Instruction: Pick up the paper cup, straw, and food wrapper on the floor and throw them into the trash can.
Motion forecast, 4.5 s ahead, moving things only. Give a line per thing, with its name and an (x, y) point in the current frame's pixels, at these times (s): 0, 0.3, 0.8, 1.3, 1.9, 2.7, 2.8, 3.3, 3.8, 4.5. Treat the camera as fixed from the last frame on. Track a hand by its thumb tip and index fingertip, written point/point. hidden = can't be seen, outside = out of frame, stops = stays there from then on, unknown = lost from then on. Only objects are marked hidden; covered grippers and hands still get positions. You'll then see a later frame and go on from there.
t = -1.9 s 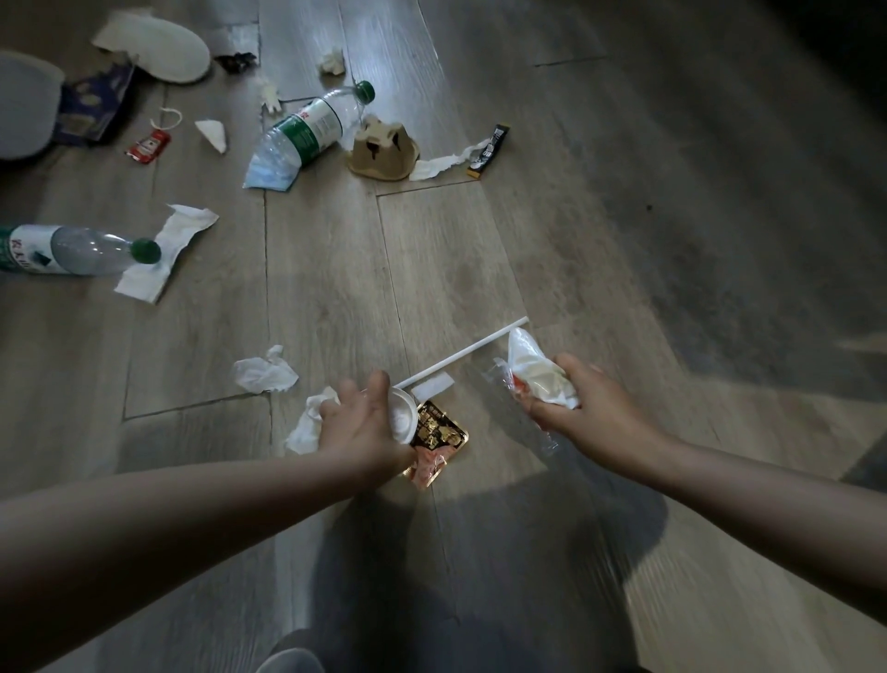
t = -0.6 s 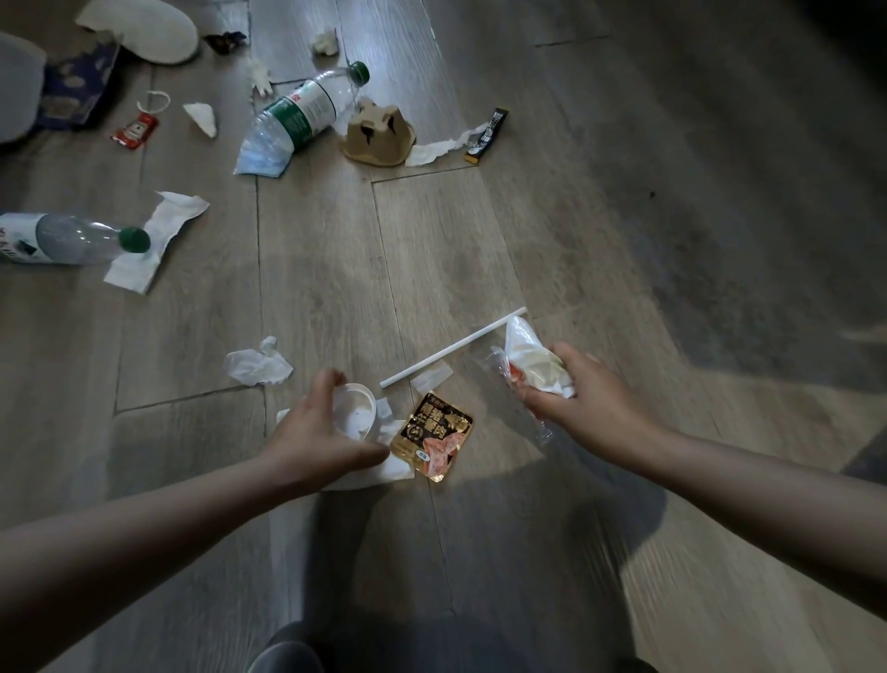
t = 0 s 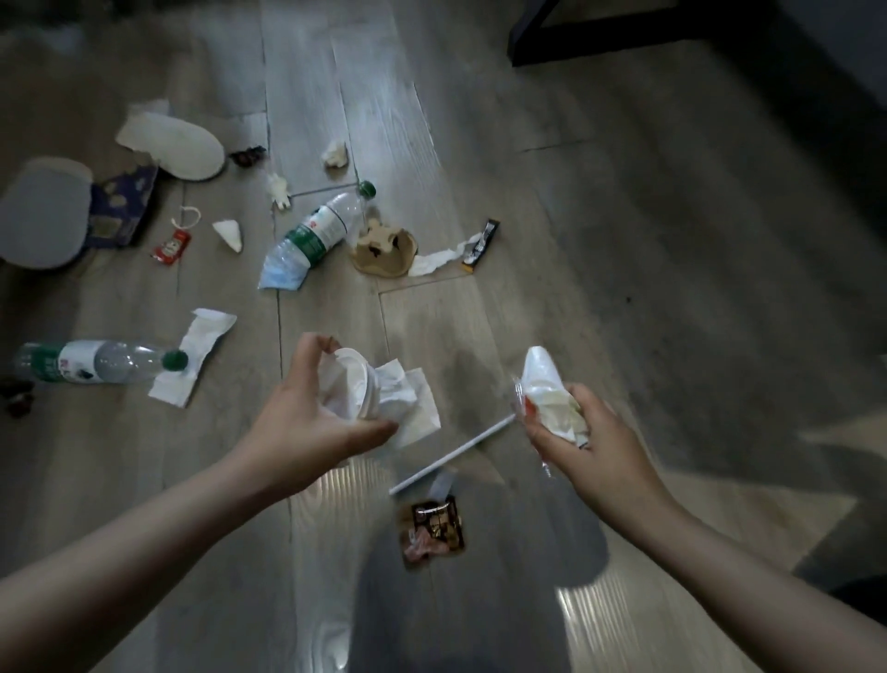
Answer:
white cup with napkin: (360, 389) (278, 215) hidden hidden hidden hidden hidden hidden hidden hidden
crumpled white paper with clear wrapper: (549, 398) (797, 193) hidden hidden hidden hidden hidden hidden hidden hidden
left hand: (393, 424)/(348, 354) (392, 279)/(235, 97) unknown
right hand: (526, 414)/(538, 403) (723, 246)/(738, 258) unknown

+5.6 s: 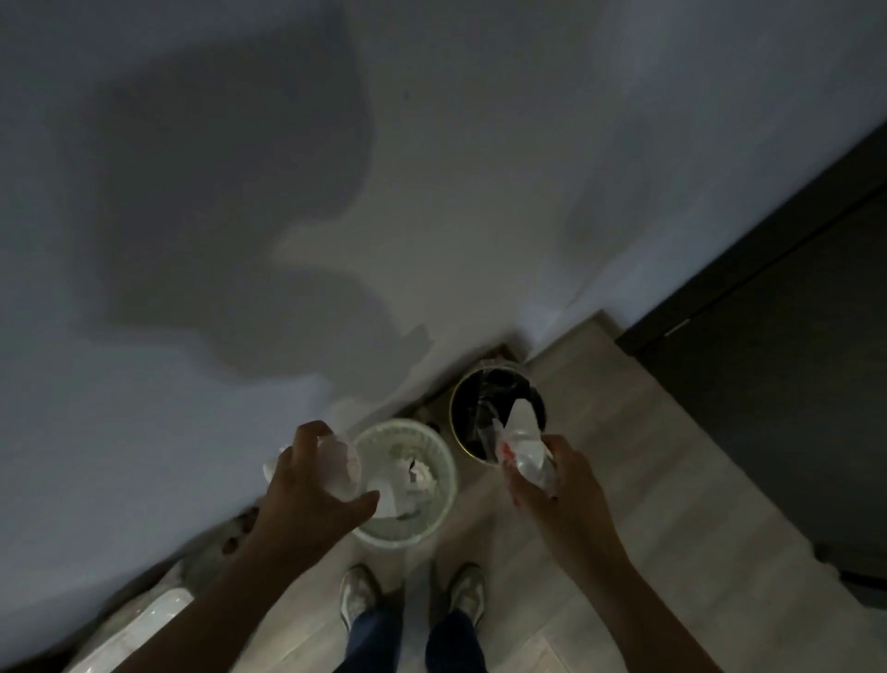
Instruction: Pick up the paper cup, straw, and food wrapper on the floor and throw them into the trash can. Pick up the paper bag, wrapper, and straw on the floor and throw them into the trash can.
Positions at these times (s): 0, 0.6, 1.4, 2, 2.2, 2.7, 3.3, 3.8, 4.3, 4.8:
white cup with napkin: (346, 472) (370, 484) (402, 474) (395, 481) (395, 481) (395, 481) (395, 481) (395, 481) hidden hidden
crumpled white paper with clear wrapper: (525, 447) (482, 480) (471, 488) (429, 489) (405, 484) (390, 498) (390, 498) hidden hidden hidden
left hand: (381, 502)/(336, 437) (391, 496)/(366, 455) (417, 487)/(405, 445) (360, 500)/(355, 481) (349, 505)/(344, 484) (329, 508)/(326, 485) (267, 587)/(256, 541) outside unknown
right hand: (504, 458)/(519, 451) (456, 477)/(469, 469) (445, 481)/(456, 470) (410, 486)/(427, 463) (385, 488)/(407, 451) (394, 498)/(400, 472) (354, 510)/(347, 471) outside unknown

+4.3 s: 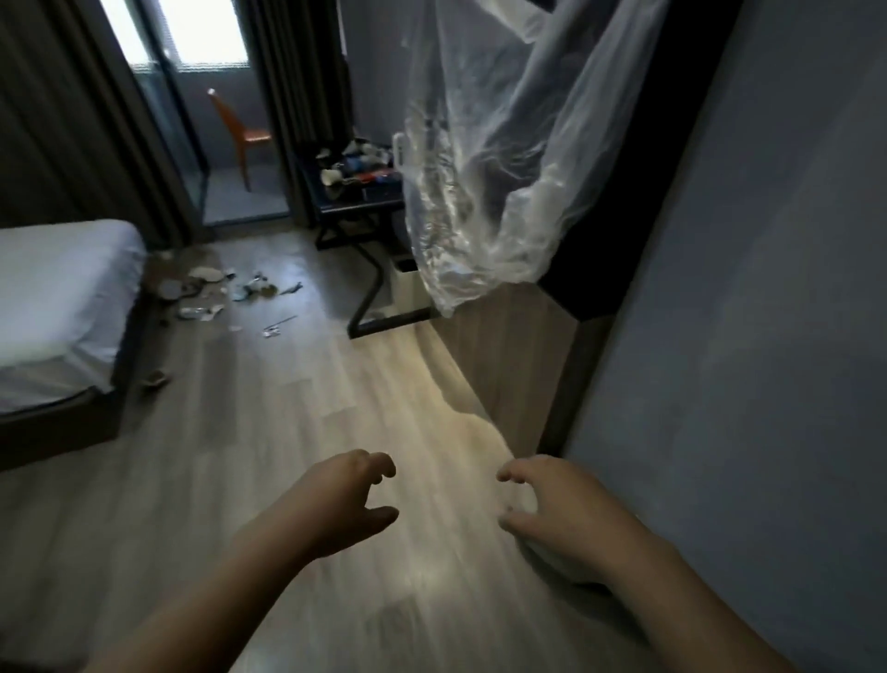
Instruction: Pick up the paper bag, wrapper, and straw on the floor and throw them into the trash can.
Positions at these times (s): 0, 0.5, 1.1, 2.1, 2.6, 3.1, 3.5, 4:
left hand: (403, 502)/(402, 461) (208, 438)/(211, 412) (190, 313)/(187, 305) (130, 230)/(128, 228) (140, 211)/(136, 211) (125, 202)/(125, 205) (140, 196)/(140, 199) (175, 211)/(173, 214)
right hand: (491, 510)/(485, 466) (270, 404)/(271, 374) (238, 280)/(236, 267) (161, 211)/(163, 206) (166, 193)/(167, 191) (151, 189)/(154, 188) (168, 186)/(172, 187) (200, 197)/(202, 198)

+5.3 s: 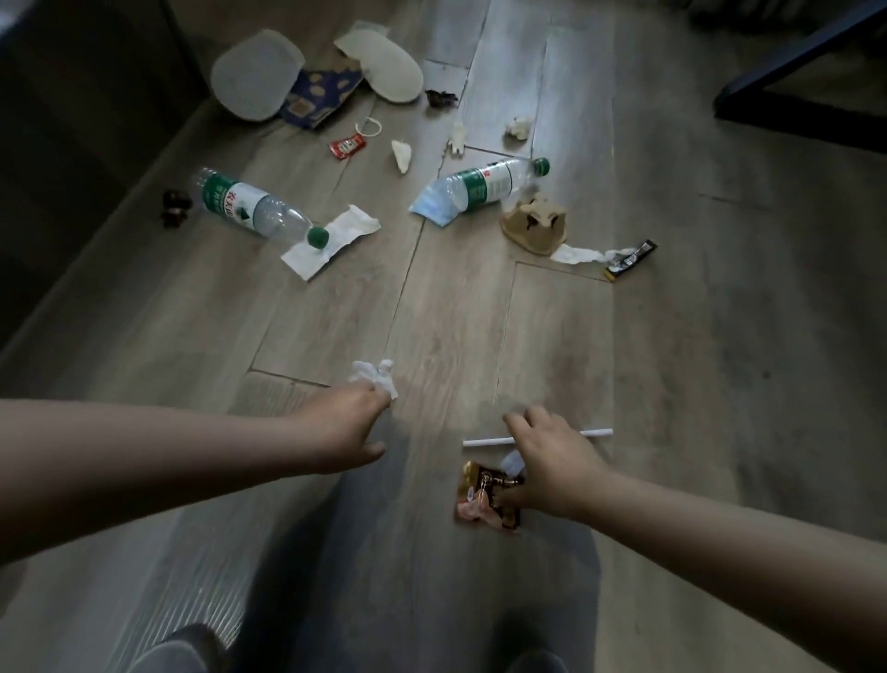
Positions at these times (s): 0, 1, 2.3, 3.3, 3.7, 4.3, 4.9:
black and gold food wrapper: (486, 495) (490, 450) (363, 449) (269, 448) (329, 398) (420, 349) (413, 358)
white straw: (538, 437) (572, 423) (327, 448) hidden hidden (480, 414) (499, 410)
crumpled white tissue: (373, 376) (383, 374) (234, 449) (25, 487) (176, 399) (287, 336) (310, 354)
brown pulp cup holder: hidden hidden hidden outside (176, 383) (283, 317) (312, 328)
left hand: (391, 443)/(390, 403) (386, 382)/(379, 361) (235, 448)/(230, 444) (41, 497)/(18, 489) (180, 392)/(171, 376) (291, 335)/(288, 318) (321, 367)/(293, 283)
right hand: (494, 495)/(503, 425) (494, 471)/(504, 429) (368, 453)/(388, 436) (285, 447)/(285, 434) (347, 413)/(347, 395) (416, 365)/(425, 348) (405, 371)/(429, 344)

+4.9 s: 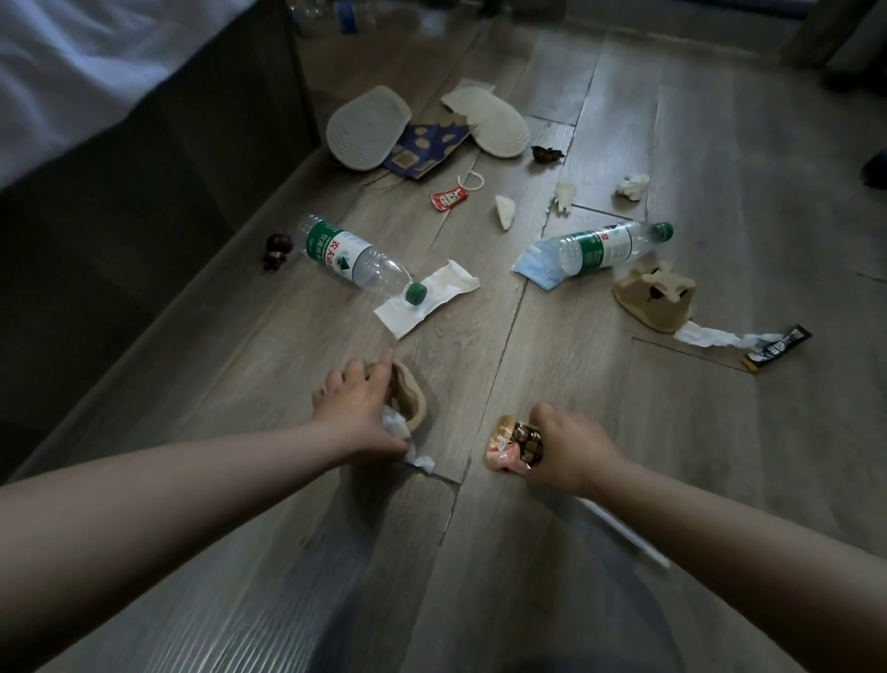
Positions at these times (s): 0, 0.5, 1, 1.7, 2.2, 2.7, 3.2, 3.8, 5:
black and gold food wrapper: (514, 445) (513, 439) (517, 441) (709, 341) (738, 316) (713, 331) (787, 387) hidden hidden
white straw: (624, 531) hidden hidden (742, 473) hidden hidden hidden hidden hidden
crumpled white tissue: (399, 429) (423, 384) (427, 377) (484, 415) (516, 407) (519, 408) (494, 366) hidden hidden
brown pulp cup holder: (402, 395) (430, 357) (437, 352) (500, 393) (528, 385) (532, 383) (493, 327) hidden hidden
flat white paper wrapper: (427, 298) (427, 298) (438, 292) (516, 340) (511, 347) (529, 344) (480, 293) hidden hidden
narrow black sachet: (776, 348) (776, 348) (776, 348) (776, 348) (798, 330) (783, 384) (758, 477) hidden hidden
white paper strip: (718, 337) (718, 337) (718, 337) (718, 337) (696, 333) (683, 345) (711, 387) hidden hidden
left hand: (411, 446)/(389, 345) (436, 405)/(412, 326) (445, 403)/(424, 322) (503, 457)/(501, 338) (541, 441)/(525, 338) (538, 436)/(527, 340) (536, 382)/(467, 302) unknown
right hand: (505, 461)/(532, 429) (511, 446)/(529, 445) (521, 458)/(531, 444) (695, 368)/(703, 362) (715, 340)/(723, 338) (696, 350)/(703, 353) (745, 425)/(753, 414) unknown

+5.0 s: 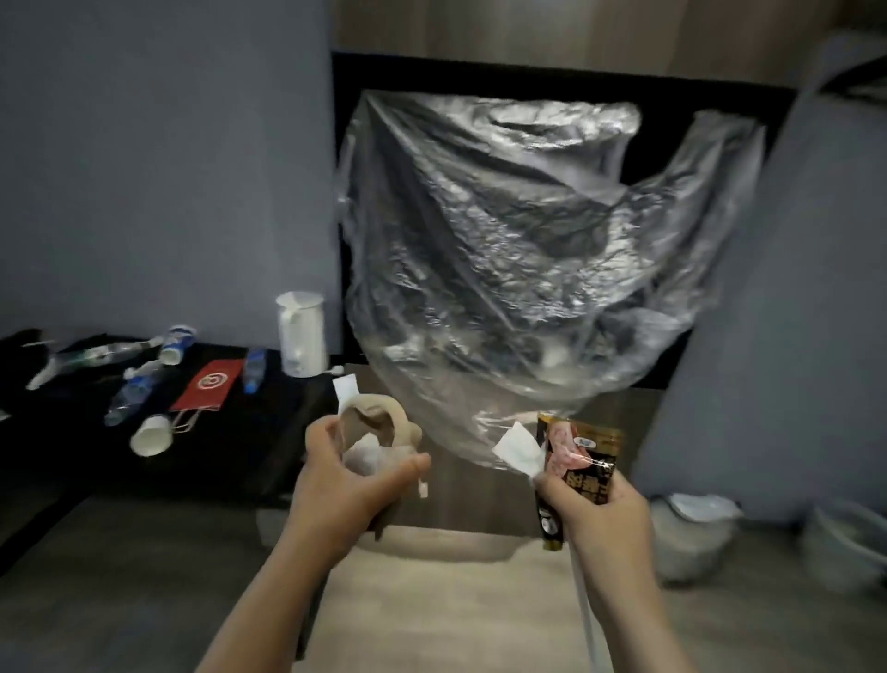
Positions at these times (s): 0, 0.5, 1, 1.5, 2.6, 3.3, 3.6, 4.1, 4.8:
black and gold food wrapper: (579, 457) outside outside outside outside outside outside outside (877, 496)
white straw: (583, 611) outside outside outside outside outside outside outside (881, 508)
crumpled white tissue: (374, 457) outside outside outside outside outside outside outside hidden
brown pulp cup holder: (374, 427) outside outside outside outside outside outside outside (881, 502)
flat white paper wrapper: (346, 390) outside outside outside outside outside outside (884, 498) hidden
narrow black sachet: (550, 522) outside outside outside outside outside outside outside hidden
white paper strip: (520, 450) outside outside outside outside outside outside outside hidden
left hand: (437, 465)/(359, 409) outside/(870, 444) outside outside outside outside outside outside/(877, 501) (858, 494)/(846, 492)
right hand: (536, 474)/(546, 474) outside outside outside outside outside outside outside outside

